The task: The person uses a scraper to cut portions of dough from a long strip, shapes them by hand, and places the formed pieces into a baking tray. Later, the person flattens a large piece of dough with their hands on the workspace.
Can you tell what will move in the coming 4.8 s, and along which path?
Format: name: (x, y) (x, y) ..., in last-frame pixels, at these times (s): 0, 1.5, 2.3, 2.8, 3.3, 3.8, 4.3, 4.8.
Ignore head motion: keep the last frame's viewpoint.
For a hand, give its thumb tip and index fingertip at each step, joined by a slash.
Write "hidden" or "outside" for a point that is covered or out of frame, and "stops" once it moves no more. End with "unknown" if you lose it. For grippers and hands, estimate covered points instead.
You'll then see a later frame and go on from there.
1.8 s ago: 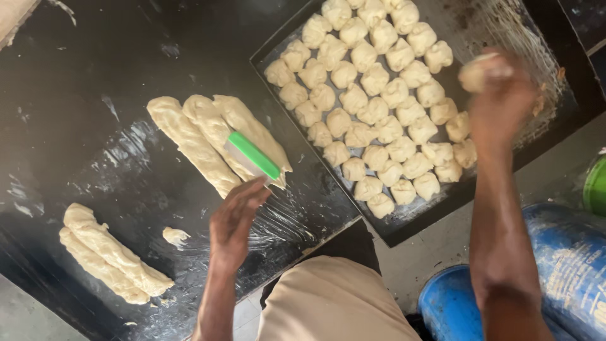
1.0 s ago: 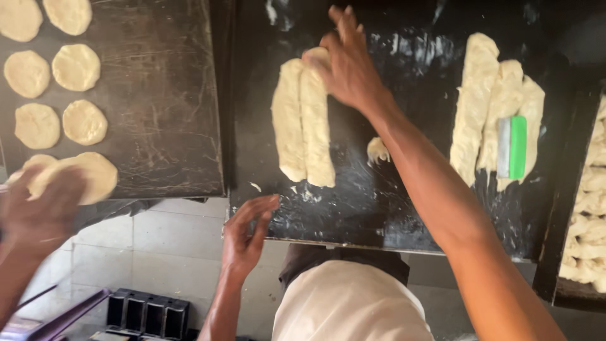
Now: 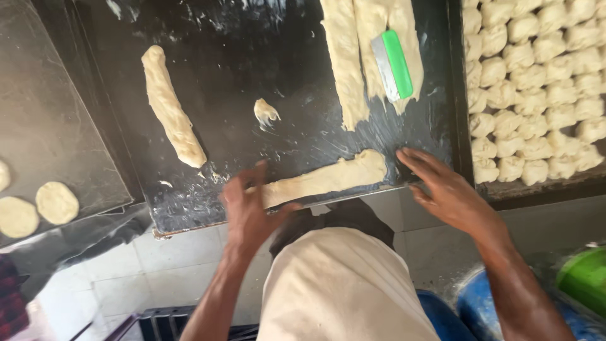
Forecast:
green-handled dough scraper: (392, 65) (392, 65) (373, 44) (161, 183) (219, 171) (321, 146) (380, 127) (423, 111)
long dough strip: (322, 179) (283, 191) (240, 210) (240, 210) (240, 210) (240, 210) hidden hidden
small dough piece: hidden hidden hidden hidden (169, 212) (197, 223) (208, 212) (248, 183)
left hand: (300, 214)/(264, 165) (194, 209)/(198, 188) (169, 228)/(168, 203) (166, 243)/(136, 214) (168, 215)/(165, 202) (193, 231)/(198, 210) (210, 222)/(216, 191) (249, 185)/(253, 175)
right hand: (412, 194)/(396, 157) (192, 259)/(207, 193) (349, 62)/(369, 30) (150, 203)/(134, 188) (198, 188)/(190, 170) (294, 166)/(300, 148) (353, 147)/(370, 125) (413, 115)/(432, 92)

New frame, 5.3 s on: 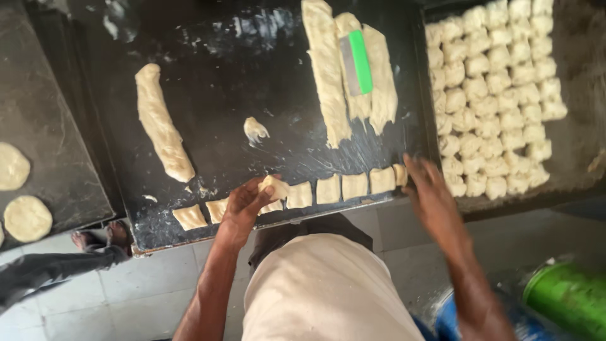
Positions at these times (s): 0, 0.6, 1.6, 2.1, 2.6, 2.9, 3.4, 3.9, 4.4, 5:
small dough piece: (274, 188) (210, 101) (230, 199) (295, 177) (566, 139) (567, 105) hidden hidden hidden hidden
small dough piece: hidden (375, 177) (375, 177) (375, 177) (375, 177) (375, 177) (299, 136) (290, 101) (266, 166) (303, 172)
left hand: (272, 188)/(279, 179) (210, 106)/(209, 91) (225, 198)/(246, 180) (290, 182)/(305, 168) (392, 124)/(399, 124) (357, 143)/(358, 129) (276, 125)/(297, 125) (289, 103)/(283, 88) (265, 172)/(275, 156) (299, 181)/(308, 163)
right hand: (406, 187)/(407, 159) (224, 140)/(214, 129) (232, 217)/(211, 205) (298, 209)/(297, 182) (605, 149)/(586, 141) (541, 128)/(569, 114) (340, 161)/(344, 155) (312, 157)/(299, 144) (260, 176)/(258, 161) (312, 176)/(310, 164)

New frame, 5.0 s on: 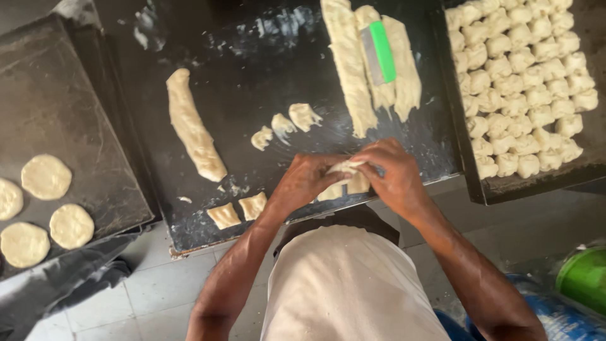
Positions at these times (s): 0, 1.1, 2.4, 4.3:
small dough piece: hidden (364, 167) (278, 189) hidden
left hand: (345, 177)/(351, 159) (357, 184)/(367, 170) (275, 191)/(286, 171) (294, 200)/(296, 186)

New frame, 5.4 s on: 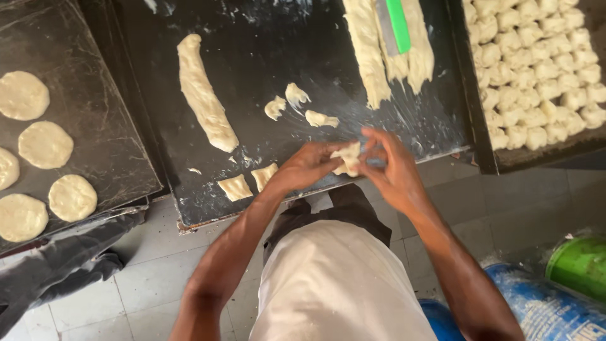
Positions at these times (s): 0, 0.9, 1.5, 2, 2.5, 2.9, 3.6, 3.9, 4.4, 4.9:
small dough piece: (347, 158) (354, 148) (444, 97) hidden hidden hidden hidden hidden hidden hidden
small dough piece: (265, 176) (265, 176) (265, 176) (265, 176) (273, 169) (222, 166) (302, 157) (333, 141) (420, 98) (601, 21)
dough scrap: (296, 95) (296, 95) (296, 95) (296, 95) (296, 95) (282, 96) hidden hidden hidden hidden
left hand: (342, 164)/(349, 138) (354, 146)/(356, 132) (441, 98)/(449, 94) (364, 78)/(365, 72) (279, 179)/(267, 157) (223, 171)/(214, 151) (302, 163)/(307, 148) (326, 141)/(336, 133) (412, 96)/(418, 90) (450, 51)/(456, 53)
right hand: (363, 170)/(367, 139) (396, 173)/(391, 168) (457, 98)/(463, 80) outside unknown

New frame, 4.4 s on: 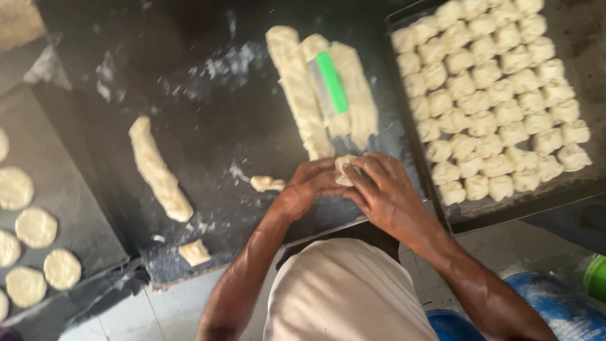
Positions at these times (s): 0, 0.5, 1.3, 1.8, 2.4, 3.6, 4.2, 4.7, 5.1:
long dough strip: (298, 93) (298, 93) (298, 93) (298, 93) (298, 93) (298, 93) (298, 93) (290, 122) (303, 179)
small dough piece: (347, 170) (568, 46) hidden hidden hidden hidden hidden hidden hidden
small dough piece: (195, 253) (195, 253) (169, 243) (234, 229) (259, 244) outside hidden hidden hidden
dough scrap: (267, 183) (267, 183) (267, 183) (296, 200) hidden hidden hidden hidden hidden
left hand: (336, 170)/(349, 156) (362, 128)/(371, 127) (172, 247)/(159, 238) (229, 236)/(233, 215) (256, 248)/(271, 233) (354, 139)/(371, 125) (228, 237)/(230, 226) (222, 273)/(222, 259) (305, 188)/(265, 140)
right hand: (352, 192)/(347, 175) (588, 46)/(572, 44) (357, 136)/(354, 128) (298, 206)/(289, 200) (261, 272)/(251, 260) outside (478, 30)/(483, 10) (255, 93)/(267, 67) (304, 198)/(301, 153)

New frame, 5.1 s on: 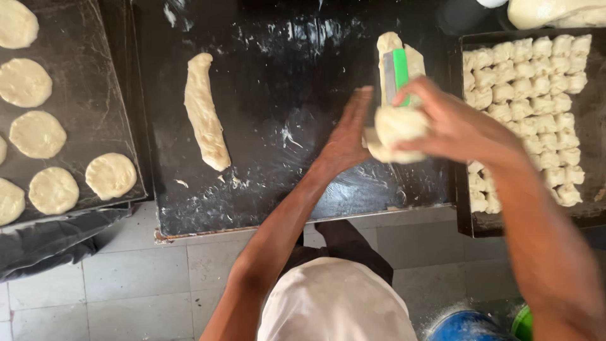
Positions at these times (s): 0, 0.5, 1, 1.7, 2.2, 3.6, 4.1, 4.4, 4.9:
green-handled dough scraper: (396, 76) (396, 76) (396, 76) (396, 76) (372, 62) (333, 166) (384, 157) (425, 160) (340, 105)
long dough strip: (398, 133) (317, 192) (315, 191) (316, 194) (347, 182) (347, 182) (347, 182) (347, 182) hidden
small dough piece: hidden hidden hidden hidden hidden (205, 207) (228, 205) (255, 201) (314, 184)
left hand: (382, 149)/(370, 89) (304, 220)/(275, 177) (395, 205)/(387, 168) (240, 232)/(228, 206) (230, 230)/(223, 203) (212, 223)/(203, 198) (244, 207)/(235, 190) (263, 200)/(259, 180) (320, 188)/(320, 174)
right hand: (404, 147)/(404, 108) (407, 202)/(394, 176) (415, 195)/(420, 171) (233, 272)/(251, 208) (346, 72)/(381, 33) (311, 178)/(317, 164) (365, 168)/(378, 151) (406, 166)/(419, 150) (398, 140)/(393, 121)

